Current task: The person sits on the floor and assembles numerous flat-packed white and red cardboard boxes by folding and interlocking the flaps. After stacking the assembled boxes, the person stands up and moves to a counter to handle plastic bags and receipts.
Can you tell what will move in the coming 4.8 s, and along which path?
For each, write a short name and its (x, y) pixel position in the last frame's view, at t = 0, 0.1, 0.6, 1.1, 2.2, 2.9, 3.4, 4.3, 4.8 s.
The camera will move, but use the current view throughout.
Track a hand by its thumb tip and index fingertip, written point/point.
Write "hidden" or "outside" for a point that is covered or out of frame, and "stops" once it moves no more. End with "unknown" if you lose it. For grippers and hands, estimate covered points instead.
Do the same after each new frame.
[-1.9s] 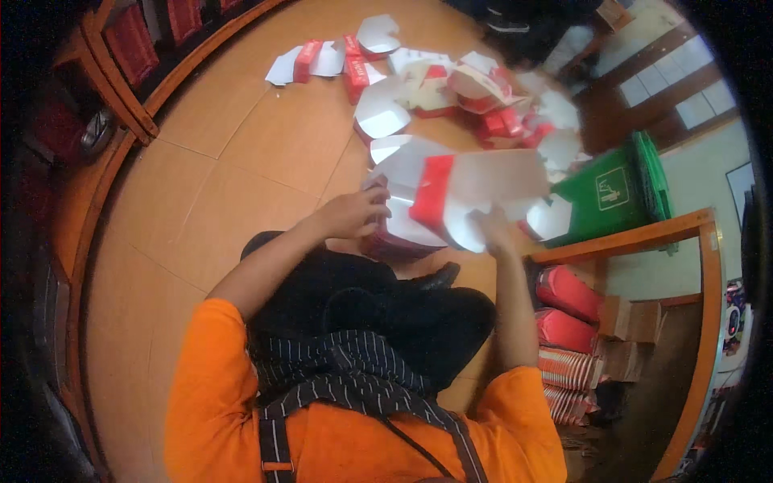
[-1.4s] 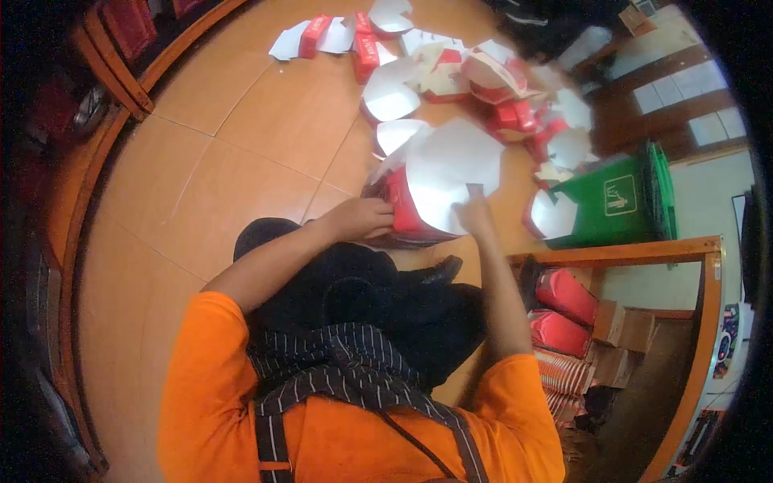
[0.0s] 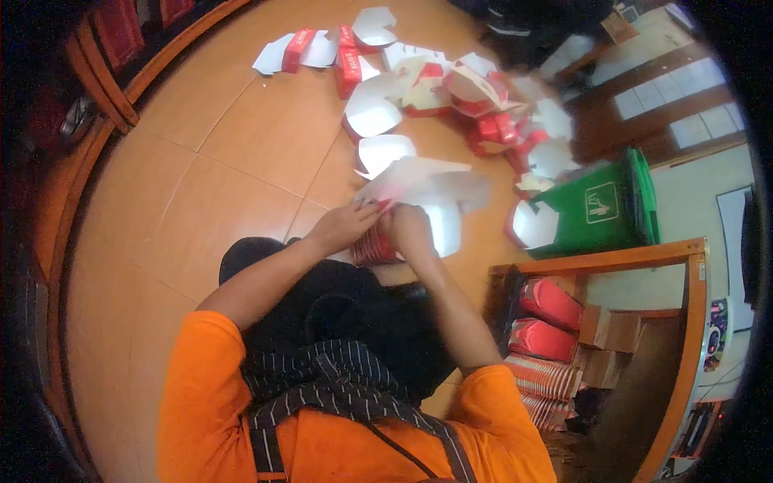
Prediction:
red and white cardboard box: (425, 208) (425, 207) (412, 205) (406, 210) (422, 210) (422, 210) (422, 210) hidden hidden
red and white cardboard box: (533, 225) (533, 225) (533, 225) (533, 225) (526, 196) (398, 299) (498, 238) (422, 216) (428, 215)
left hand: (363, 225)/(375, 213) (363, 226)/(377, 212) (364, 224)/(366, 210) (377, 219)/(364, 198) (354, 223)/(348, 207) (340, 276)/(338, 259) (377, 251)/(389, 238) (376, 252)/(376, 245) (369, 228)/(376, 217)
right hand: (384, 210)/(390, 218) (383, 210)/(389, 219) (431, 204)/(430, 207) (449, 229)/(447, 226) (473, 257)/(479, 254) (430, 290)/(419, 271) (478, 231)/(468, 220) (449, 218)/(467, 213) (388, 215)/(394, 223)

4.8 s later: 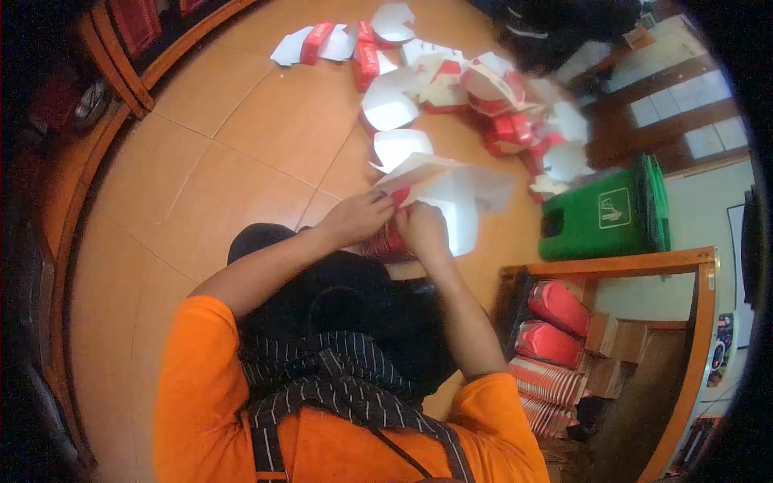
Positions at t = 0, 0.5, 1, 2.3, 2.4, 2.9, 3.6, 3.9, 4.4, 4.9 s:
red and white cardboard box: (444, 208) (454, 206) (446, 212) (488, 219) stops
red and white cardboard box: (400, 149) (400, 149) (400, 149) (375, 139) (340, 139) (373, 223) (392, 253) (390, 255) (391, 254) (382, 262)
left hand: (384, 219)/(392, 209) (383, 218)/(392, 207) (405, 220)/(394, 185) (343, 157)/(342, 156) (331, 182)/(325, 182) (396, 280)/(405, 257) (346, 253)/(342, 209) (348, 238)/(345, 217) (346, 216)/(355, 215) (338, 244)/(335, 233)
right hand: (405, 208)/(409, 216) (398, 211)/(404, 224) (478, 229)/(468, 231) (466, 264)/(475, 256) (398, 259)/(417, 237) (397, 262)/(416, 235) (435, 258)/(430, 250) (435, 252)/(426, 247) (444, 254)/(428, 249) (419, 270)/(418, 260)

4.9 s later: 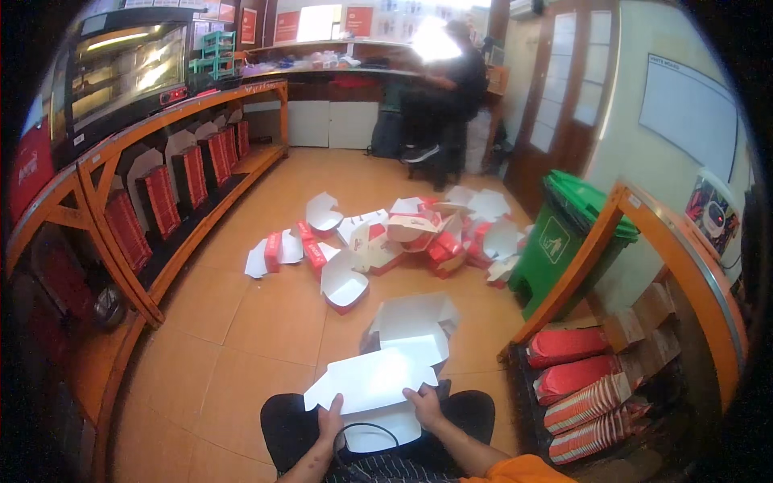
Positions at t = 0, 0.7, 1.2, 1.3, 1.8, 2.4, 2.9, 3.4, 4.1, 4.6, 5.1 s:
red and white cardboard box: (374, 396) (418, 375) (413, 325) (411, 326) (416, 329) (414, 325) (415, 327) (419, 328) (418, 332) (409, 336) (418, 324)
left hand: (338, 397)/(335, 391) (354, 386)/(353, 372) (380, 376)/(381, 368) (380, 375)/(381, 368) (388, 371)/(383, 368) (390, 375)/(387, 370) (391, 377)/(392, 370) (378, 362)/(382, 355) (379, 360)/(386, 352) (386, 358)/(374, 347) (383, 341)/(377, 334)
right hand: (404, 389)/(402, 384) (442, 358)/(450, 354) (434, 336)/(438, 315) (434, 340)/(438, 318) (446, 328)/(444, 314) (395, 370)/(401, 367) (390, 356)/(397, 357) (388, 345)/(400, 349) (389, 348)/(400, 355) (440, 321)/(445, 318) (453, 332)/(455, 330)

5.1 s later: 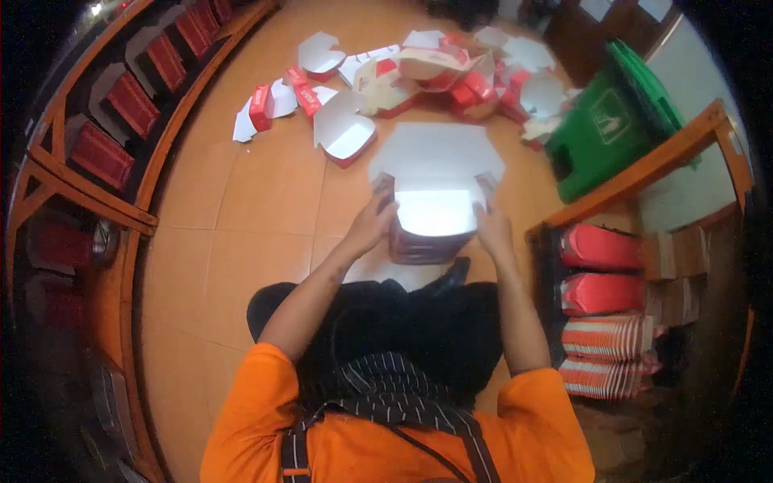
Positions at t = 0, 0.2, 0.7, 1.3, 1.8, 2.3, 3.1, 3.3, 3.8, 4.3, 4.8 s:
red and white cardboard box: (344, 128) (344, 128) (314, 159) (330, 288) (370, 305) (368, 280) (453, 174) (450, 170) (463, 185) (447, 185) (445, 191)
left hand: (389, 209)/(384, 198) (347, 183)/(345, 178) (315, 184)/(310, 186) (299, 346)/(279, 329) (343, 310)/(333, 279) (328, 277)/(325, 268) (395, 232)/(402, 220) (397, 232)/(400, 222) (405, 238)/(399, 231) stops
right hand: (480, 203)/(483, 200) (487, 235)/(490, 228) (401, 303)/(397, 296) (392, 283)/(387, 237) (425, 272)/(397, 251) (414, 271)/(415, 258) (475, 184)/(481, 165) (478, 186)/(487, 168) (486, 188)/(490, 173) (467, 193)/(484, 177) (415, 226)/(426, 226)

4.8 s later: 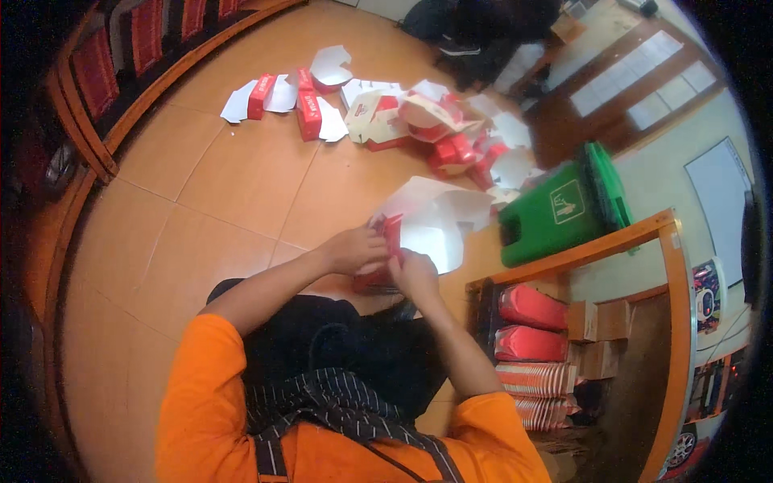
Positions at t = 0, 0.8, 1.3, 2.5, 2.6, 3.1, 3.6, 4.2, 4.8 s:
red and white cardboard box: (432, 232) (435, 223) (430, 226) (428, 230) (427, 232) (430, 210) stops
red and white cardboard box: (318, 117) (318, 117) (318, 117) (318, 117) (318, 117) (318, 117) (312, 116) (275, 199) (341, 286)
left hand: (373, 261)/(381, 254) (372, 239)/(380, 232) (369, 239)/(378, 233) (382, 247)/(372, 212) (381, 249)/(374, 215) (364, 204)/(361, 204) (301, 127)/(303, 124) (296, 240)/(297, 236) (307, 297)/(285, 264)
right hand: (392, 255)/(399, 258) (389, 232)/(395, 237) (384, 229)/(389, 239) (445, 248)/(438, 248) (443, 250)/(433, 252) (461, 243)/(454, 243) (451, 283)/(448, 283) (368, 296)/(382, 274) (405, 285)/(395, 267)

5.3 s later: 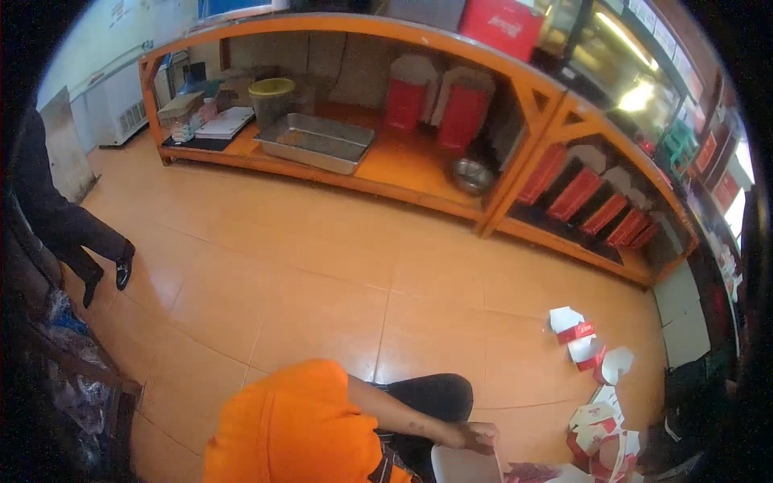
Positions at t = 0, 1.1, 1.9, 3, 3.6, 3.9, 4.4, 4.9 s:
red and white cardboard box: (466, 465) outside outside outside outside outside outside outside
left hand: (486, 456)/(490, 450) (511, 471)/(529, 463) outside outside outside outside outside outside
right hand: (507, 467)/(514, 457) outside outside outside outside outside outside outside

